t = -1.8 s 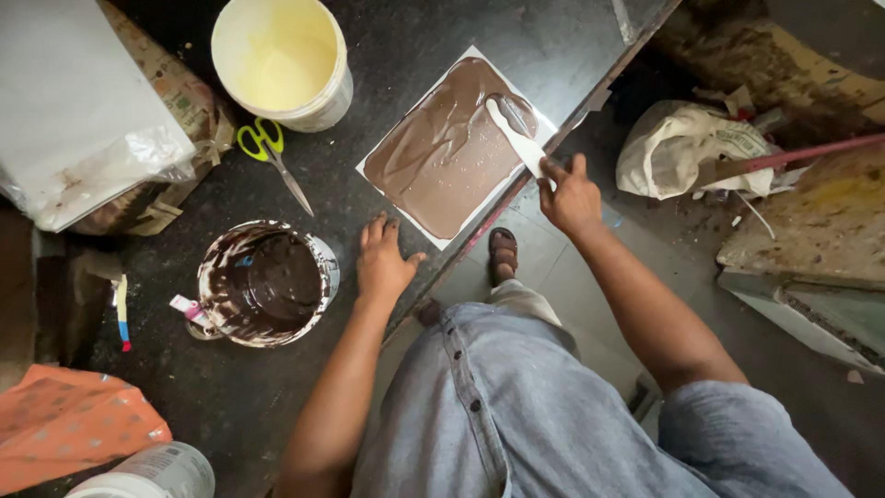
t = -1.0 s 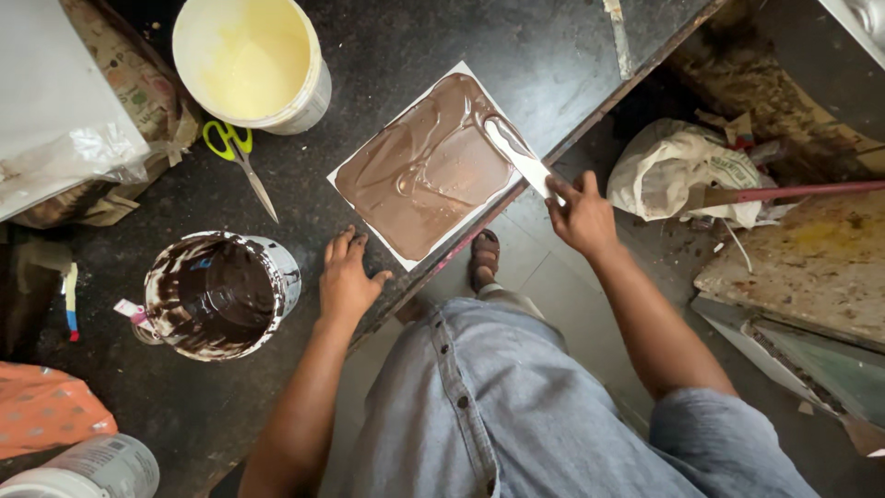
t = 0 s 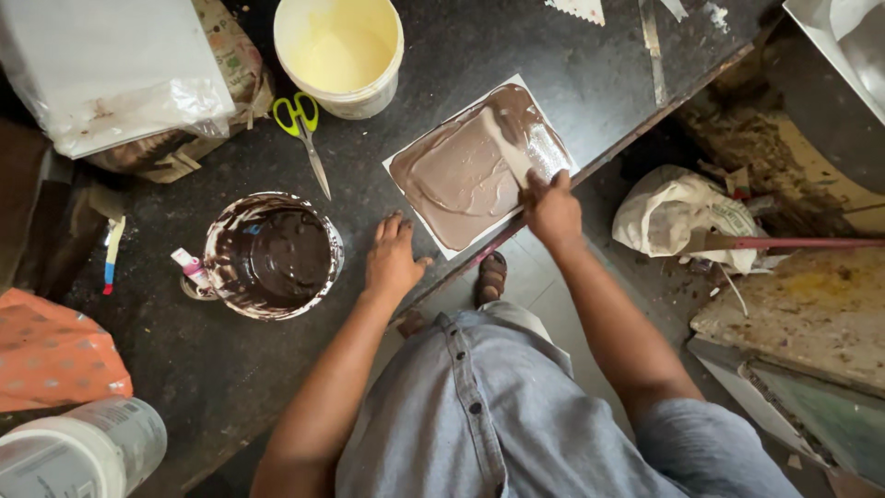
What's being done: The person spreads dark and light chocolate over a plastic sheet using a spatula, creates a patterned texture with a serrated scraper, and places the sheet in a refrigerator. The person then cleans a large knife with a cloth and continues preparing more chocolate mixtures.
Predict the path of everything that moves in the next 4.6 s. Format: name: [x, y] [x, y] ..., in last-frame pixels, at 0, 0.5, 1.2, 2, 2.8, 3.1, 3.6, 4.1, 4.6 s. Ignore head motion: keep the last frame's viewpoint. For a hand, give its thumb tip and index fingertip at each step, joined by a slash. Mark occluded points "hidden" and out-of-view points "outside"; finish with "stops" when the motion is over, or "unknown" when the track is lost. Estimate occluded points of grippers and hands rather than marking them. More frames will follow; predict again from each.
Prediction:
long metal spatula with black handle: [523, 169] [559, 149] [490, 183] [477, 203] [465, 246] [527, 196] [530, 202] [574, 164] [494, 214]
right hand: [514, 203]/[518, 180] [565, 175]/[569, 152] [501, 212]/[504, 186] [479, 237]/[483, 215] [479, 272]/[479, 250] [538, 228]/[538, 205] [556, 223]/[554, 201] [588, 188]/[589, 170] [515, 241]/[510, 219]

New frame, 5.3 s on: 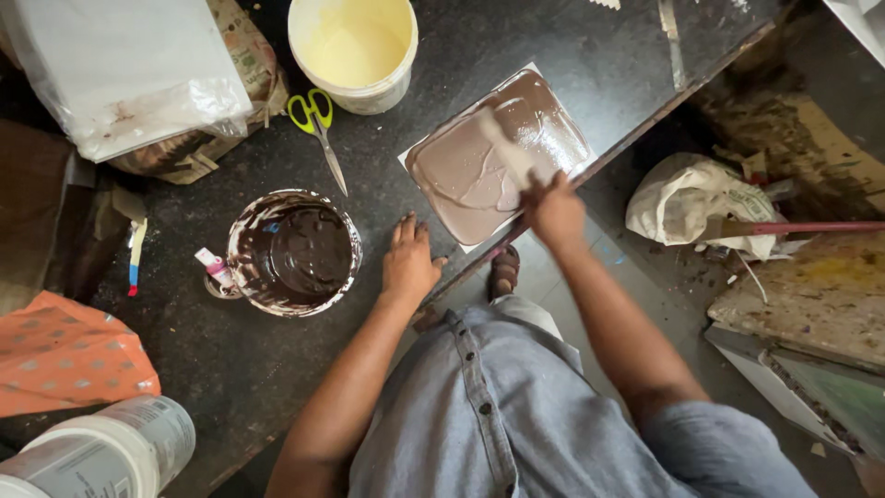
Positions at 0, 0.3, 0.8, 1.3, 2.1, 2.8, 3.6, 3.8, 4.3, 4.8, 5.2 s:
long metal spatula with black handle: [520, 167] [455, 211] [554, 144] [554, 202] [420, 79] [483, 81] [476, 84] [466, 107] [524, 141] [605, 111] [607, 153]
white tub of light chocolate: [353, 46] [353, 46] [353, 46] [353, 46] [391, 76] [356, 28] [375, 42] [378, 43] [353, 14] [355, 42] [355, 42]
left hand: [442, 261]/[422, 222] [443, 261]/[424, 222] [445, 264]/[427, 225] [445, 262]/[426, 223] [376, 97]/[384, 106] [354, 76]/[337, 80] [395, 107]/[366, 94] [399, 105]/[372, 99] [344, 62]/[330, 57] [354, 114]/[363, 117] [398, 221]/[396, 218]
right hand: [518, 205]/[519, 182] [483, 230]/[481, 203] [567, 172]/[568, 149] [567, 230]/[568, 213] [438, 108]/[431, 77] [494, 84]/[480, 68] [489, 88]/[460, 63] [478, 112]/[450, 90] [543, 151]/[519, 119] [614, 124]/[605, 86] [620, 155]/[594, 124]

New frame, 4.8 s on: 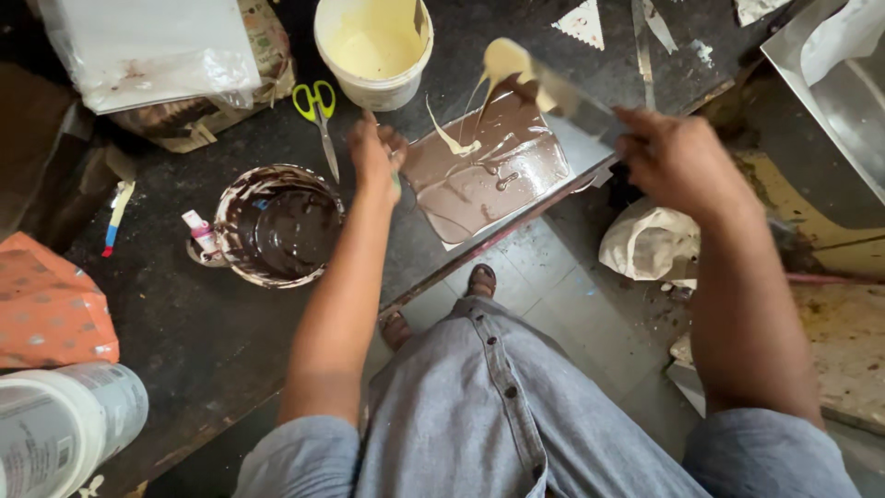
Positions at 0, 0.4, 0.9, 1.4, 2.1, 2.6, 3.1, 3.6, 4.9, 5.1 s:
long metal spatula with black handle: [615, 131] [619, 166] [549, 180] [562, 198] [482, 209] [503, 186] [543, 200] [573, 182] [484, 207] [550, 176]
left hand: [367, 117]/[373, 122] [399, 224]/[396, 222] [405, 239]/[402, 236] [404, 242]/[401, 239] [405, 241]/[402, 239] [404, 243]/[402, 241] [408, 247]/[404, 245] [413, 210]/[404, 204] [391, 117]/[380, 112] [427, 216]/[415, 198]
right hand: [623, 143]/[616, 110] [631, 168]/[609, 139] [552, 203]/[546, 175] [555, 221]/[555, 201] [500, 227]/[501, 209] [506, 211]/[506, 187] [542, 234]/[541, 217] [569, 207]/[579, 191] [504, 233]/[502, 210] [541, 202]/[547, 187]

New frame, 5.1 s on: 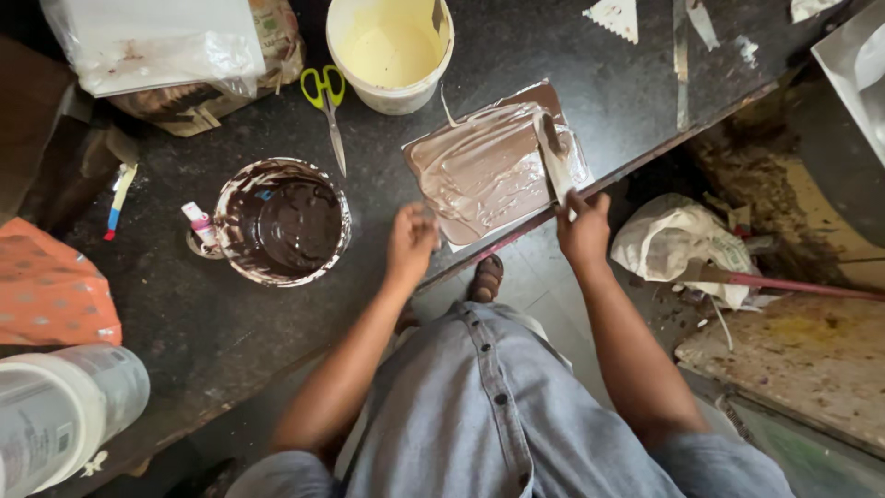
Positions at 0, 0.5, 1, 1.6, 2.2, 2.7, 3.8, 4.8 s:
long metal spatula with black handle: [563, 184] [490, 206] [510, 240] [555, 203] [540, 182] [576, 216] [602, 193] [467, 200]
left hand: [434, 224]/[423, 204] [425, 264]/[415, 239] [431, 261]/[421, 237] [438, 254]/[421, 232] [442, 256]/[423, 236] [442, 254]/[425, 231] [416, 205]/[401, 188] [274, 274]/[276, 273]
right hand: [552, 211]/[560, 195] [492, 229]/[499, 212] [519, 276]/[524, 247] [573, 229]/[574, 208] [555, 207]/[553, 188] [583, 246]/[585, 226] [607, 184]/[594, 180] [475, 215]/[457, 203]

